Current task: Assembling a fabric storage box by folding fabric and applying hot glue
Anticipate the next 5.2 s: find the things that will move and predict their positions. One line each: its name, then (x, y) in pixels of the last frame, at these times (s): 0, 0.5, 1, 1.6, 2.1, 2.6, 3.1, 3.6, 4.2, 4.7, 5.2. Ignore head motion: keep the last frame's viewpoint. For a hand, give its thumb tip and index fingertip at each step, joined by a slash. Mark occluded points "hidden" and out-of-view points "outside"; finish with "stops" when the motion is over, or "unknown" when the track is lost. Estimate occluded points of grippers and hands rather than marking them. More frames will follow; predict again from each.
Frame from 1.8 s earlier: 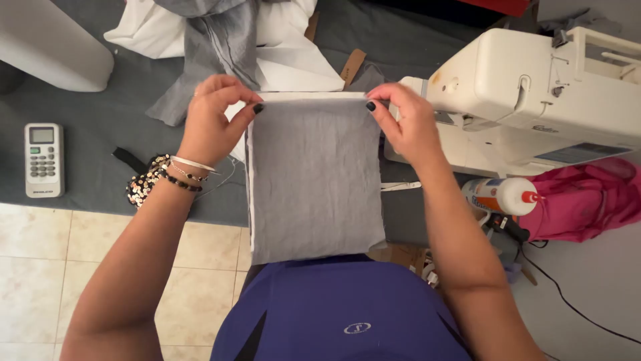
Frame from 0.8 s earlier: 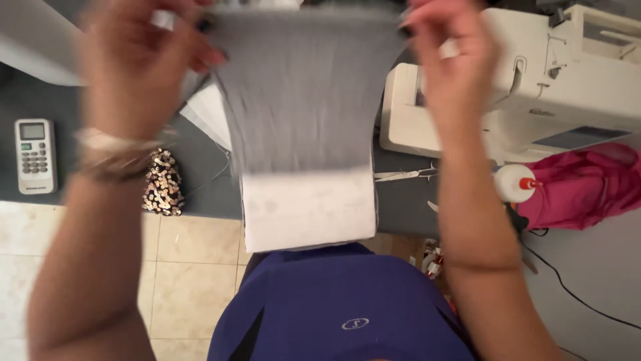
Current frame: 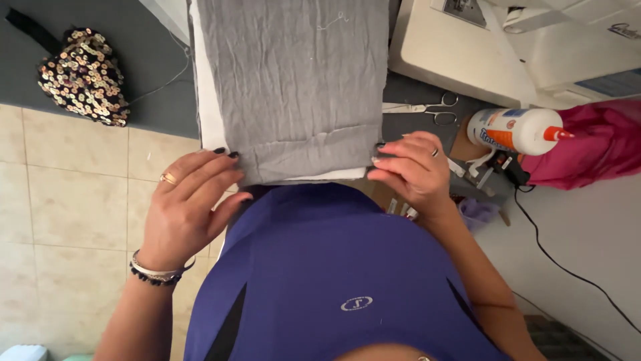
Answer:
gray fabric piece: (298, 85) (301, 84) (299, 83) (302, 76) (307, 88) (321, 83) (360, 95) (360, 95) (339, 84) (351, 81) (366, 98)
gray fabric storage box: (288, 92) (288, 92) (288, 92) (288, 92) (288, 92) (310, 87) (324, 93) (317, 101) stops
black hot glue gun: (511, 168) (511, 168) (511, 168) (511, 168) (511, 168) (511, 168) (511, 168) (512, 163) (622, 231) (574, 224) (552, 152)
left hand: (248, 190)/(241, 177) (270, 165)/(255, 140) (316, 196)/(327, 170) (321, 206)/(331, 178) (254, 197)/(277, 174) (264, 203)/(276, 181) (312, 233)/(334, 216) (348, 230)/(364, 227) (423, 136)/(400, 124) (429, 131)/(417, 127) (462, 184)/(460, 163)
right hand: (367, 173)/(376, 163) (363, 139)/(372, 139) (361, 144)/(368, 135) (326, 213)/(316, 177) (355, 198)/(342, 168) (379, 167)/(374, 150) (481, 170)/(492, 159) (512, 180)/(533, 150) (581, 232)/(628, 232) (544, 235)/(542, 213) (544, 177)/(518, 185)

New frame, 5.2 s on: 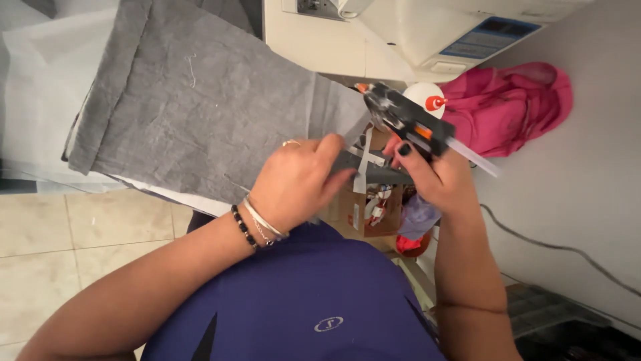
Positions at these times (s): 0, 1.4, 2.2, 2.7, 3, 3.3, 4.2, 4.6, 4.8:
gray fabric piece: (215, 108) (190, 115) (190, 119) (205, 117) (216, 109) (215, 104) (241, 115) (233, 118) (232, 120)
black hot glue gun: (406, 120) (442, 151) (336, 201) (351, 215) (364, 200) (424, 161) (426, 151) stops
left hand: (346, 173)/(335, 152) (286, 107)/(308, 86) (291, 110)/(308, 84) (297, 113)/(314, 87) (300, 112)/(322, 84) (285, 103)/(299, 92) (87, 127)/(72, 110) (60, 138)/(49, 143) (72, 148)/(47, 150)
right hand: (401, 146)/(390, 161) (427, 177)/(421, 167) (336, 226)/(341, 207) (354, 231)/(356, 227) (368, 216)/(377, 218) (433, 185)/(440, 157) (346, 181)/(336, 173) (347, 199)/(344, 193) (340, 211)/(338, 204)

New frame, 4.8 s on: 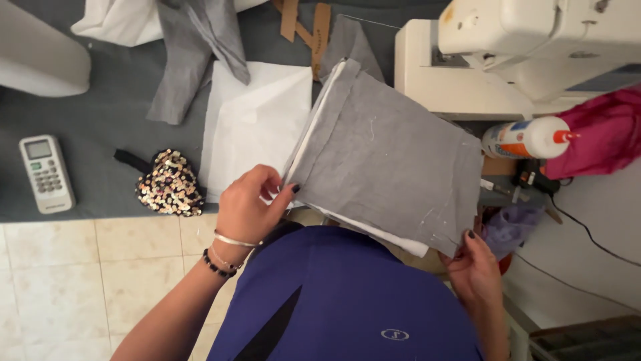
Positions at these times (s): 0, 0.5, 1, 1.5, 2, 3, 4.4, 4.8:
gray fabric piece: (389, 160) (389, 164) (394, 163) (395, 165) (405, 173) (426, 175) (413, 178) (414, 177)
left hand: (291, 187)/(276, 189) (283, 189)/(274, 181) (340, 86)/(336, 77) (332, 79)/(331, 74) (418, 114)/(425, 109) (487, 131)/(506, 135) (471, 143)/(492, 136) (471, 144)/(492, 137)
right hand: (467, 235)/(464, 229) (463, 242)/(463, 237) (479, 225)/(476, 217) (472, 216)/(479, 207) (483, 217)/(499, 201) (464, 239)/(486, 208) (459, 251)/(456, 245) (458, 250)/(452, 244)

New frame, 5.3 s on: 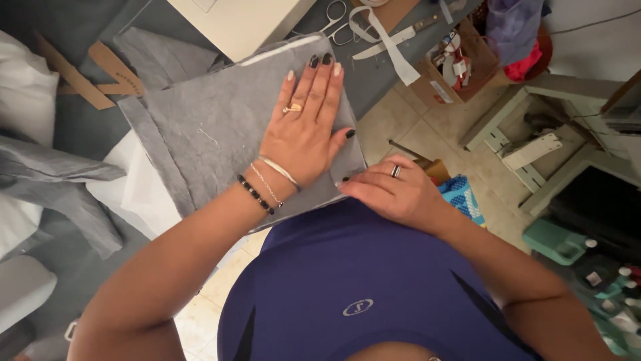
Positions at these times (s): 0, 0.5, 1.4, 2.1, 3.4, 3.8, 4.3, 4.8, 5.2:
gray fabric piece: (240, 135) (237, 138) (228, 142) (234, 142) hidden hidden (290, 166) (391, 149) hidden
gray fabric storage box: (242, 135) (242, 135) (242, 135) (242, 135) (188, 140) (226, 144) (165, 183) (146, 171) (195, 164)
left hand: (351, 126)/(337, 71) (360, 152)/(338, 70) (327, 136)/(333, 83) (345, 98)/(319, 28) (193, 259)/(158, 254) (246, 305)/(191, 268) (171, 298)/(165, 289) (207, 270)/(213, 273) outside/(68, 226)
right hand: (353, 187)/(342, 184) (362, 198)/(352, 196) (365, 210)/(348, 204) (356, 198)/(341, 188) (332, 148)/(332, 106) (323, 145)/(328, 117) (299, 145)/(293, 146) outside unknown

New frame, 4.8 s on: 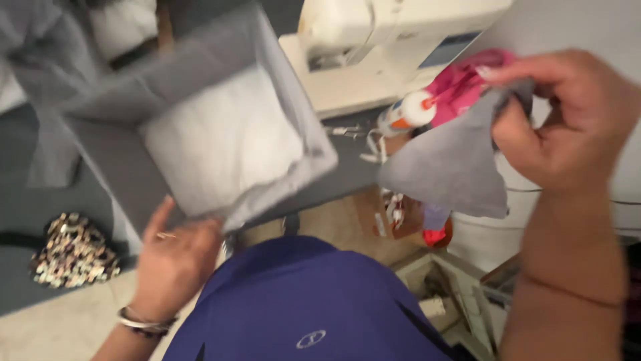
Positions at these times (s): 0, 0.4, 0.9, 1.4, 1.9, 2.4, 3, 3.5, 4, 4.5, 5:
gray fabric piece: (456, 160) (457, 151) (298, 118) (220, 159) (235, 155) (240, 157) (243, 156) (233, 162) (233, 158) (232, 159) (239, 163)
gray fabric storage box: (205, 130) (229, 153) stops
left hand: (215, 227)/(214, 233) (278, 247)/(263, 107) (161, 141)/(151, 125) (176, 210)/(185, 218) (206, 197)/(205, 204) (211, 167)/(211, 174) (196, 153)/(194, 128) (196, 147)/(192, 146) (217, 177)/(193, 125) (215, 198)/(214, 202) (213, 216)/(227, 222)
right hand: (511, 97)/(493, 71) (458, 34)/(436, 18) outside (284, 167)/(282, 174) (284, 170)/(293, 179) (265, 145)/(272, 147) (263, 112)/(259, 113) (235, 138)/(234, 137) (255, 127)/(245, 119) (265, 156)/(273, 162) (288, 187)/(294, 188)

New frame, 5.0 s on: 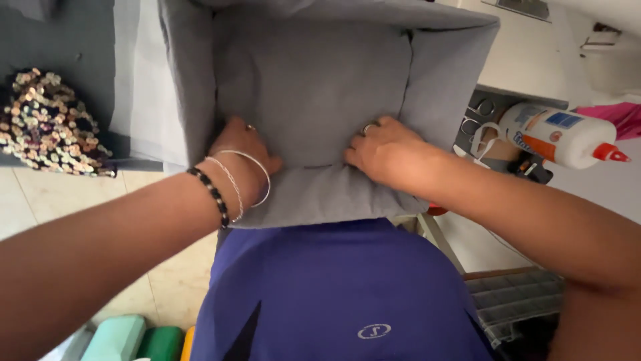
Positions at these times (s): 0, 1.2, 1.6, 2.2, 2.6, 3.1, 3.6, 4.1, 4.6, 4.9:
gray fabric piece: (311, 95) (429, 217) outside (550, 319) (555, 342) (489, 271) (434, 265) (368, 99) (364, 125) (381, 147)
gray fabric storage box: (319, 110) (319, 110) (319, 110) (202, 88) (273, 171) stops
left hand: (255, 166)/(266, 170) (259, 230)/(309, 209) outside (194, 178)/(190, 178) (483, 324)/(515, 287) (442, 272)/(436, 268) (381, 247)/(399, 233) (490, 182)/(514, 191) (302, 140)/(284, 122) (321, 140)/(316, 123)
right hand: (355, 155)/(360, 158) (597, 220)/(576, 225) outside outside outside (624, 292)/(623, 261) (477, 284)/(480, 273) (338, 188)/(337, 176) (430, 129)/(438, 122) (442, 181)/(448, 174)

